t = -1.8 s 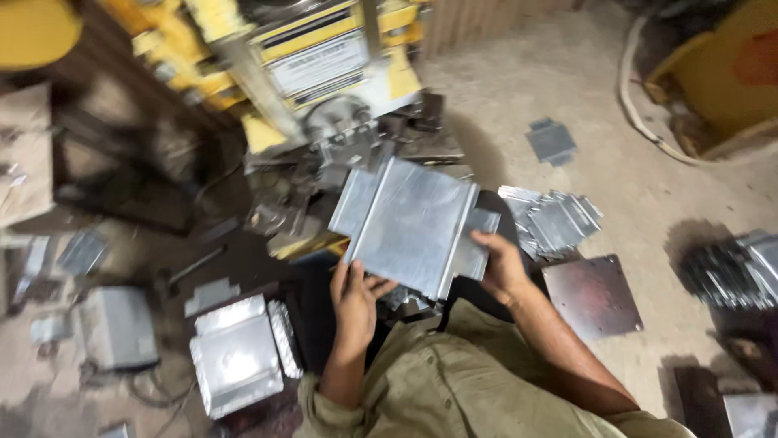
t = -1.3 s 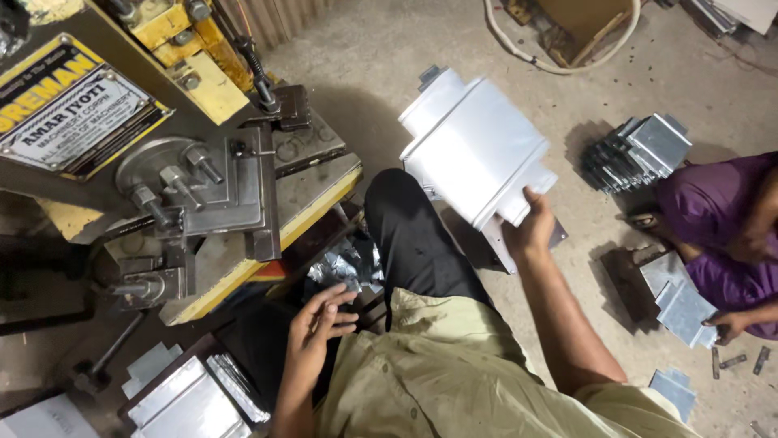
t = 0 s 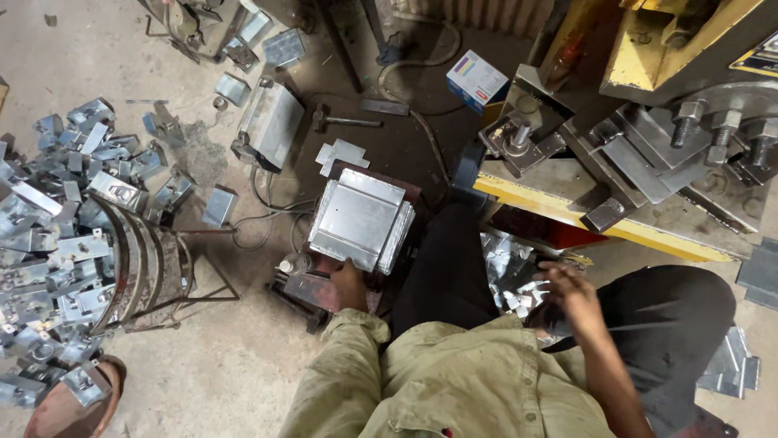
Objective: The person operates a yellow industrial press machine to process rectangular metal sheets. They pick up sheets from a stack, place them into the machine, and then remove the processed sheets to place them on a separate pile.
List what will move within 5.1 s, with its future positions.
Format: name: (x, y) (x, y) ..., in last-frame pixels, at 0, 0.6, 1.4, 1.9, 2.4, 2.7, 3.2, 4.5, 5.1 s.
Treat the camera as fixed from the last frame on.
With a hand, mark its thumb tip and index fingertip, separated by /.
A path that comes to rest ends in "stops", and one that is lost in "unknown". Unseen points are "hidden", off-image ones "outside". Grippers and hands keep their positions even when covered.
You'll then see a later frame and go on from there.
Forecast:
ribbed galvanized metal sheet: (357, 219) (359, 226) (370, 224) (365, 183) (512, 224) (594, 264) (620, 247) (636, 215) (662, 257)
left hand: (352, 260)/(347, 270) (352, 248)/(352, 253) (339, 256)/(333, 261) (334, 202)/(317, 189) (405, 210)/(391, 194) (488, 248)/(475, 221) (500, 239)/(489, 215) (456, 196)/(462, 179) (551, 234)/(558, 228)
right hand: (555, 273)/(543, 267) (566, 275)/(554, 270) (557, 274)/(545, 269) (533, 276)/(523, 272) (504, 332)/(509, 287) (570, 312)/(566, 298) (624, 292)/(623, 274) (646, 258)/(649, 247) (777, 332)/(708, 286)

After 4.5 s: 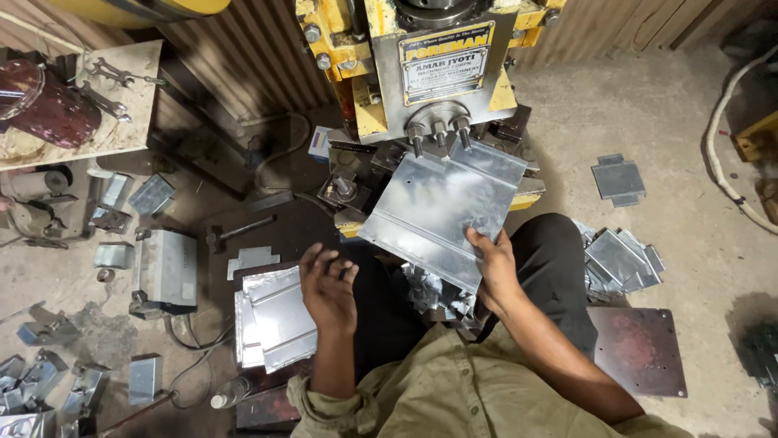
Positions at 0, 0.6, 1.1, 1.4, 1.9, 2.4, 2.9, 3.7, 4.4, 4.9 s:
ribbed galvanized metal sheet: (442, 212) (475, 231) (477, 211) (476, 211) (463, 211) (437, 234) (442, 231) (440, 213) (443, 209) (445, 248)
left hand: (317, 264)/(319, 247) (407, 252)/(414, 244) (412, 230)/(415, 220) (412, 227)/(417, 219) (378, 228)/(403, 223) (373, 266)/(372, 248) (412, 295)/(400, 271) (409, 267)/(390, 238) (407, 251)/(397, 229) (350, 245)/(379, 233)
right hand: (474, 235)/(477, 225) (573, 240)/(528, 230) (543, 214)/(521, 205) (546, 215)/(522, 206) (521, 219)/(524, 212) (553, 231)/(499, 220) (484, 268)/(478, 249) (480, 248)/(485, 228) (474, 234)/(477, 221) (496, 273)/(484, 258)

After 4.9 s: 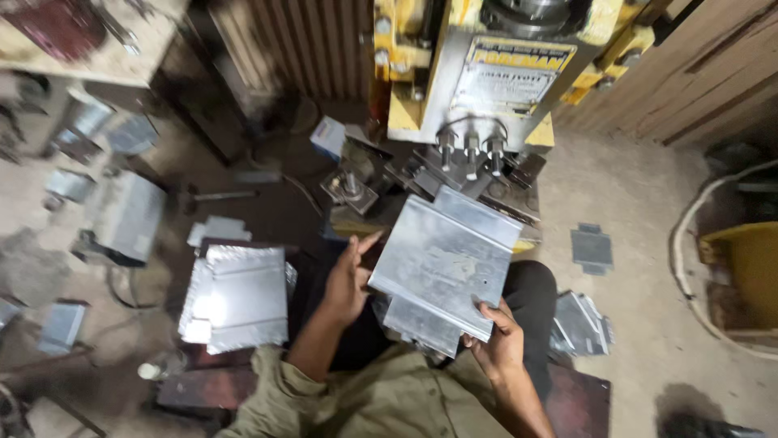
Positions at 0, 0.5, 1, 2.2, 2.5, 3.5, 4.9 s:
ribbed galvanized metal sheet: (442, 268) (465, 281) (452, 284) (468, 240) (468, 240) (574, 277) (580, 323)
ribbed galvanized metal sheet: (247, 298) (247, 298) (247, 298) (247, 298) (247, 298) (247, 298) (222, 265)
left hand: (352, 240)/(382, 235) (402, 275)/(405, 268) (406, 263)/(409, 253) (403, 241)/(418, 237) (402, 242)/(415, 236) (371, 268)/(393, 271) (200, 290)/(187, 289)
right hand: (487, 305)/(477, 287) (565, 317)/(521, 312) (555, 307)/(527, 282) (529, 260)/(514, 248) (529, 258)/(513, 248) (635, 336)/(623, 311) (496, 292)/(492, 287)

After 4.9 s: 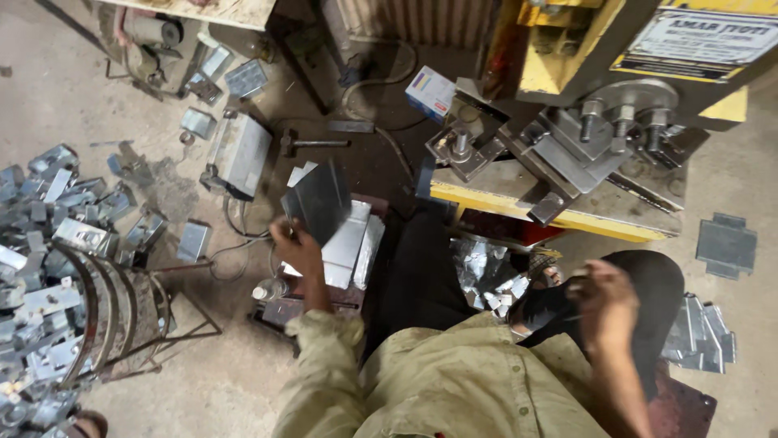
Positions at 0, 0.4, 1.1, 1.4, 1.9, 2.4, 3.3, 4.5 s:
ribbed galvanized metal sheet: (319, 202) (434, 203) (547, 213) (550, 210) (536, 238) (576, 233) (591, 211) (557, 217)
left hand: (295, 223)/(285, 221) (352, 222)/(338, 210) (445, 249)/(448, 225) (419, 236)/(423, 222) (404, 188)/(426, 177) (507, 242)/(512, 224) (512, 200)/(524, 203) (492, 269)/(493, 229)
right hand: (602, 274)/(598, 267) (471, 329)/(465, 297) (611, 232)/(589, 220) (613, 232)/(592, 217) (595, 254)/(577, 241) (699, 283)/(638, 252) (660, 241)/(641, 232) (590, 254)/(580, 237)

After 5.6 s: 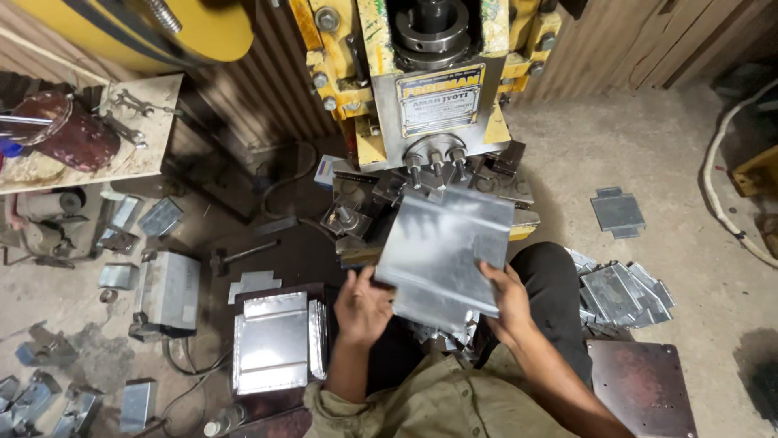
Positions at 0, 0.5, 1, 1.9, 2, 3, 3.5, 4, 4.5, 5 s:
ribbed galvanized metal sheet: (445, 255) (457, 246) (469, 242) (469, 238) (470, 238) (477, 240) (697, 242) (615, 306) stops
left hand: (353, 272)/(383, 252) (405, 272)/(402, 256) (408, 258)/(414, 252) (412, 257)/(420, 252) (412, 257)/(420, 254) (421, 268)/(427, 267) (383, 292)/(392, 286) (287, 362)/(259, 374) (276, 373)/(277, 377) (294, 361)/(260, 377)
right hand: (484, 262)/(479, 252) (565, 265)/(515, 255) (526, 258)/(518, 248) (526, 251)/(520, 242) (527, 250)/(521, 243) (539, 263)/(535, 251) (680, 303)/(671, 294) (542, 254)/(547, 243) (441, 298)/(435, 290) (419, 313)/(414, 310)

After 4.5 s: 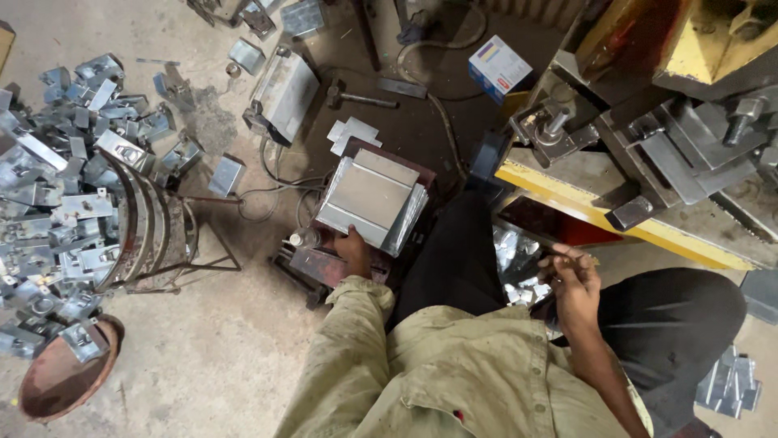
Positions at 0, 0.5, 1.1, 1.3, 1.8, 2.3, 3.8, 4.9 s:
ribbed galvanized metal sheet: (368, 198) (376, 199) (386, 202) (391, 200) (399, 143) (612, 232) (689, 220) (659, 218)
left hand: (351, 220)/(349, 224) (370, 221)/(336, 215) (383, 230)/(350, 230) (376, 214)/(354, 216) (369, 185)/(360, 175) (497, 205)/(503, 195) (566, 171)/(569, 181) (563, 239)/(568, 223)
right hand: (559, 260)/(558, 249) (526, 259)/(520, 252) (436, 245)/(433, 239) (444, 239)/(439, 235) (455, 243)/(451, 229) (624, 309)/(623, 289) (728, 279)/(729, 262) (674, 242)/(669, 229)

